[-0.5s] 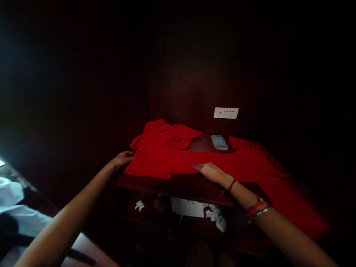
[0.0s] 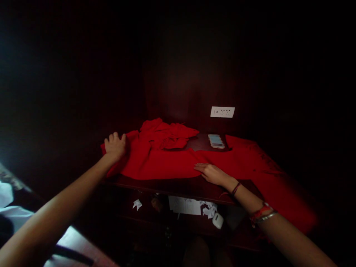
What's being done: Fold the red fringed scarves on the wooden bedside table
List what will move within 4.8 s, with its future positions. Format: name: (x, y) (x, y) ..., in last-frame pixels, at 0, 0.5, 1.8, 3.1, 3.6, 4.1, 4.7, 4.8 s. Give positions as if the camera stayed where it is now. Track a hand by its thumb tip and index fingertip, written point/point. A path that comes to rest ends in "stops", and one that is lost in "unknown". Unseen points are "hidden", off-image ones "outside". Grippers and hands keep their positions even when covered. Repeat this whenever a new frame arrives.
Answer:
red fringed scarf: (172, 164) (181, 164) (196, 160) hidden (197, 162) (193, 158) (196, 160) (199, 161)
left hand: (124, 140)/(125, 135) (162, 163)/(161, 157) (192, 159)/(190, 152) (195, 158)/(194, 152) (203, 157)/(200, 152) (192, 154)/(192, 149) (192, 152)/(191, 148) (196, 153)/(193, 149)
right hand: (200, 174)/(192, 168) (213, 158)/(212, 156) (259, 136)/(258, 137) unknown

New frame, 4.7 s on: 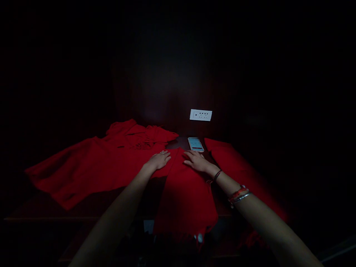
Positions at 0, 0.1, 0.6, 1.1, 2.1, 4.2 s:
red fringed scarf: (175, 167) (179, 168) (179, 168) (179, 168) (184, 164) (168, 160)
left hand: (171, 157)/(170, 153) (175, 159)/(172, 154) (178, 162)/(176, 156) (180, 160)/(178, 155) (182, 159)/(179, 151) (87, 166)/(83, 168)
right hand: (183, 164)/(182, 156) (187, 164)/(188, 156) (187, 161)/(191, 153) (186, 162)/(189, 156) (195, 146)/(196, 145) (181, 168)/(184, 158)

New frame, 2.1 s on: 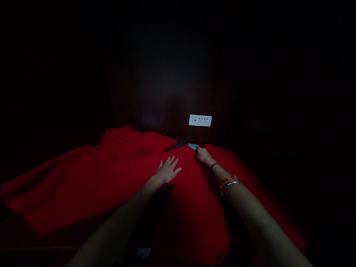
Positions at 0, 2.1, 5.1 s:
red fringed scarf: (184, 174) (165, 170) (197, 183)
left hand: (181, 169)/(177, 160) (72, 180)/(68, 182) (183, 178)/(180, 165)
right hand: (195, 153)/(195, 152) (180, 179)/(183, 167) (248, 165)/(250, 157)

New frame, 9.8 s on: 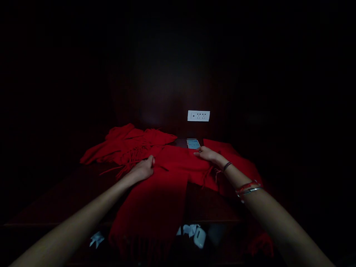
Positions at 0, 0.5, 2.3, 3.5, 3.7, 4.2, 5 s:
red fringed scarf: (174, 169) (174, 171) (174, 170) (179, 166) (181, 165) (184, 164) (185, 164)
left hand: (151, 168)/(154, 163) (158, 176)/(158, 164) (161, 165)/(158, 157) (173, 172)/(170, 160) (177, 171)/(172, 157) (172, 159)/(169, 150) (172, 161)/(172, 155)
right hand: (193, 154)/(194, 157) (190, 157)/(190, 155) (186, 159)/(187, 157) (202, 165)/(196, 156) (190, 160)/(189, 151) (201, 155)/(197, 151) (210, 159)/(204, 150)

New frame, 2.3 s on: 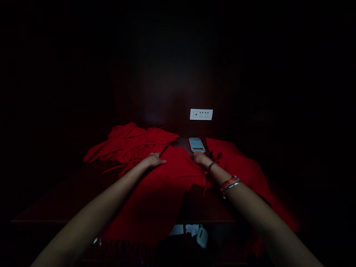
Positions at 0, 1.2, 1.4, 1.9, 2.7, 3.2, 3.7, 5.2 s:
red fringed scarf: (177, 169) (182, 165) (184, 165) (187, 164) (188, 164) (183, 168) (183, 168) (191, 165)
left hand: (164, 164)/(161, 156) (177, 171)/(173, 159) (180, 170)/(175, 156) (175, 158)/(172, 149) (175, 160)/(175, 154) unknown
right hand: (189, 158)/(190, 156) (206, 165)/(199, 155) (194, 159)/(192, 150) (205, 154)/(201, 150) (214, 158)/(208, 149) (188, 170)/(188, 161) (189, 172)/(188, 161) (217, 163)/(211, 148)

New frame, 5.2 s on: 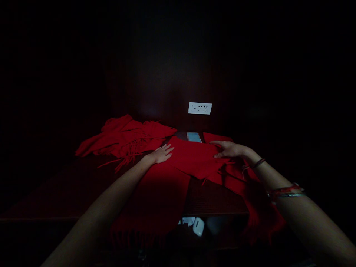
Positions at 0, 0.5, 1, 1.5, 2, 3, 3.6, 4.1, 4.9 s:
right hand: (216, 158)/(209, 143) (237, 166)/(238, 145) unknown

